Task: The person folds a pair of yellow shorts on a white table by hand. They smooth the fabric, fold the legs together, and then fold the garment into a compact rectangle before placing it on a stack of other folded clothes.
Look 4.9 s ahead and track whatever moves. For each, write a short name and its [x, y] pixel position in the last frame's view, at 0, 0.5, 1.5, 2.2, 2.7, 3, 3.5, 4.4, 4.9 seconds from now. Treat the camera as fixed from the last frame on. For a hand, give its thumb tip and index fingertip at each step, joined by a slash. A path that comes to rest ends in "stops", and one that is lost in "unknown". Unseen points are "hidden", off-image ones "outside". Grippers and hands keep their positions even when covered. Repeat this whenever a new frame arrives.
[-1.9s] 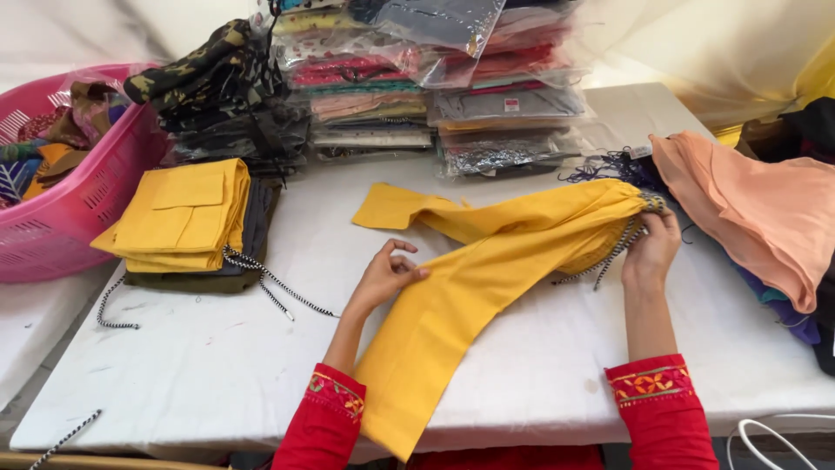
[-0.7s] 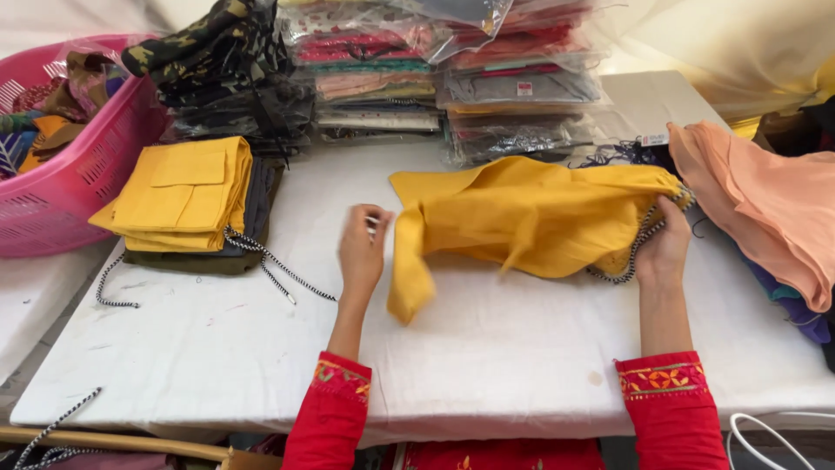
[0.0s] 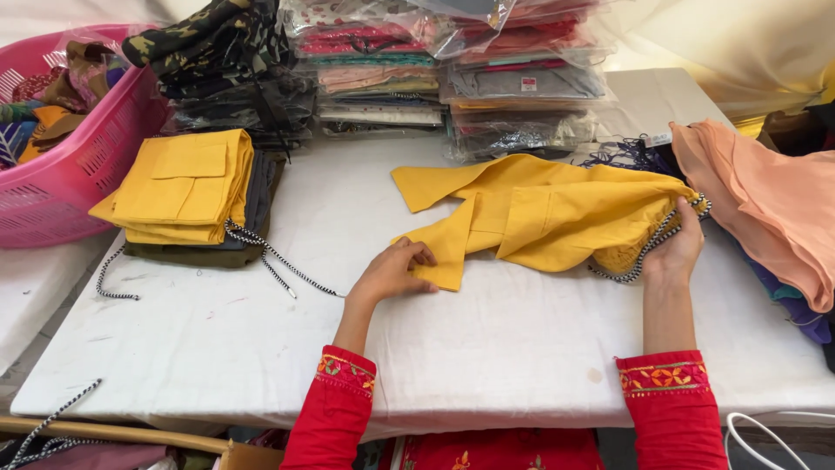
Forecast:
yellow cargo shorts with striped drawstring: [541, 215] [523, 213] [519, 215] [519, 212] [536, 215] [506, 212] [527, 225] [539, 242] [535, 245]
left hand: [434, 289]/[429, 263] [350, 209]/[350, 213] [343, 200]/[336, 207] [338, 197]/[346, 203] [416, 226]/[406, 250] [335, 181]/[342, 185] [340, 247]/[345, 257] [357, 297]/[352, 282] [325, 250]/[312, 255]
right hand: [682, 199]/[678, 188] [683, 200]/[678, 188] [682, 198]/[677, 185] [683, 196]/[678, 185] [708, 195]/[681, 176] [674, 171]/[665, 167] [686, 205]/[673, 196] [705, 225]/[686, 228] [682, 232]/[670, 241]

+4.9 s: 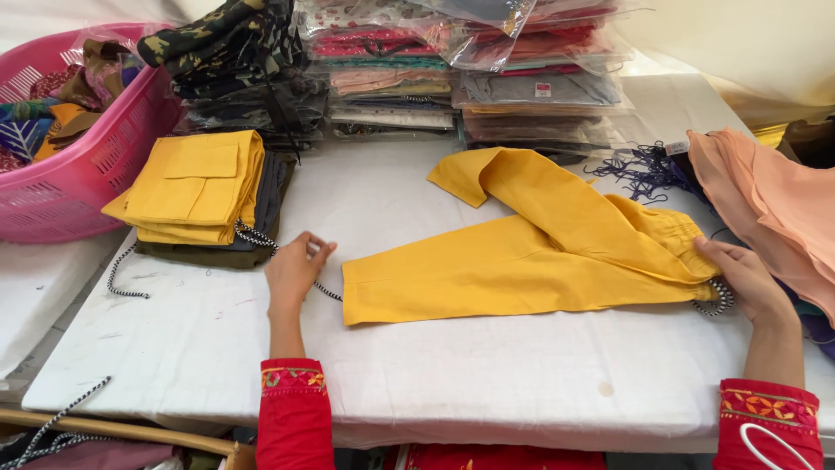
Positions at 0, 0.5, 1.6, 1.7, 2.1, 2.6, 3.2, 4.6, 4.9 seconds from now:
yellow cargo shorts with striped drawstring: [548, 248] [551, 247] [521, 261] [522, 260] [535, 265] [535, 265] [530, 256] [529, 269] [533, 264]
left hand: [337, 247]/[324, 251] [493, 230]/[490, 213] [368, 255]/[373, 247] [368, 255]/[374, 247] [385, 302]/[388, 293] [398, 332]/[396, 310] [366, 280]/[365, 272] [367, 265]/[340, 233] [366, 266]/[337, 212]
right hand: [701, 240]/[687, 249] [697, 242]/[685, 250] [673, 272]/[671, 242] [689, 257]/[694, 236] [697, 253]/[706, 229] [684, 263]/[687, 237] [664, 317]/[655, 257] [664, 240]/[713, 211] [671, 250]/[706, 211]

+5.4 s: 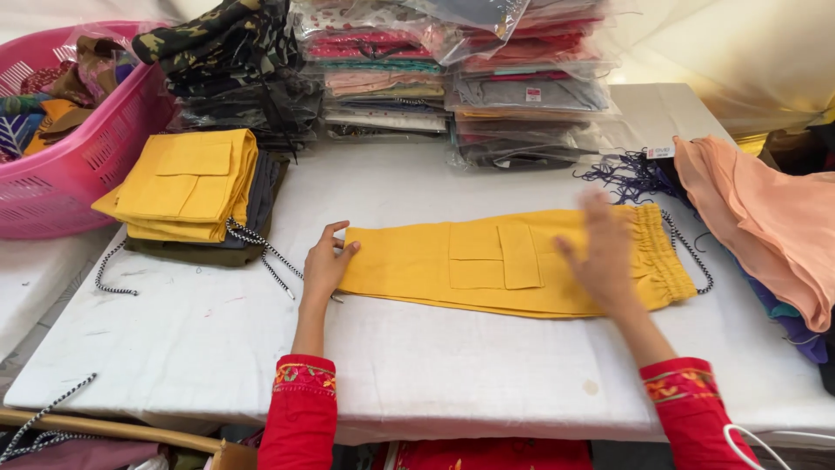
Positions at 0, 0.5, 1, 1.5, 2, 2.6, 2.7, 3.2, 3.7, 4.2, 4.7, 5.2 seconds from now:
yellow cargo shorts with striped drawstring: [522, 262] [518, 260] [527, 267] [543, 261] [558, 262] [563, 262] [562, 262] [562, 260] [556, 264] [491, 263] [507, 263] [505, 264]
left hand: [358, 245]/[343, 223] [354, 244]/[328, 233] [380, 238]/[358, 214] [418, 256]/[400, 223] [454, 279]/[436, 235] [465, 298]/[461, 248] [462, 294]/[460, 262] [451, 277]/[445, 251] [450, 247]/[428, 230] [440, 229]/[409, 200] [474, 254]/[466, 222] [477, 263]/[466, 221]
right hand: [558, 241]/[584, 197] [512, 280]/[516, 238] [500, 280]/[505, 241] [470, 273]/[470, 246] [479, 261]/[501, 213] [519, 246]/[551, 205] [511, 251]/[535, 209] [485, 261]/[496, 221] [493, 251]/[497, 225] [505, 235]/[494, 218] [530, 239]/[548, 205] [517, 238]/[528, 200]

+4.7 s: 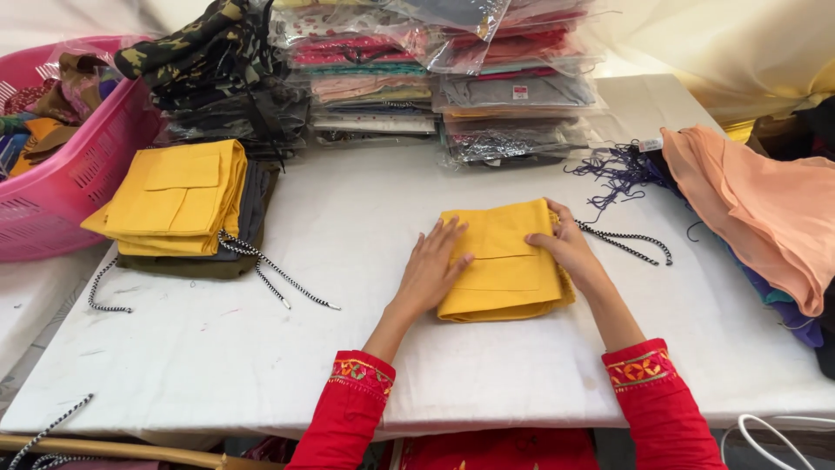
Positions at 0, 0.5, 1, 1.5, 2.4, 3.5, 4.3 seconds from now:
yellow cargo shorts with striped drawstring: [504, 261] [502, 262] [502, 264] [501, 264] [503, 265] [480, 243] [451, 247]
left hand: [470, 253]/[462, 222] [474, 263]/[462, 221] [444, 252]/[423, 225] [443, 248]/[429, 232] [451, 260]/[433, 237] [427, 236]/[411, 207] [467, 256]/[464, 229]
right hand: [526, 236]/[543, 202] [513, 236]/[522, 198] [529, 242]/[550, 210] [531, 242]/[572, 209] [526, 245]/[552, 209] [520, 238]/[513, 225] [514, 266]/[483, 222]

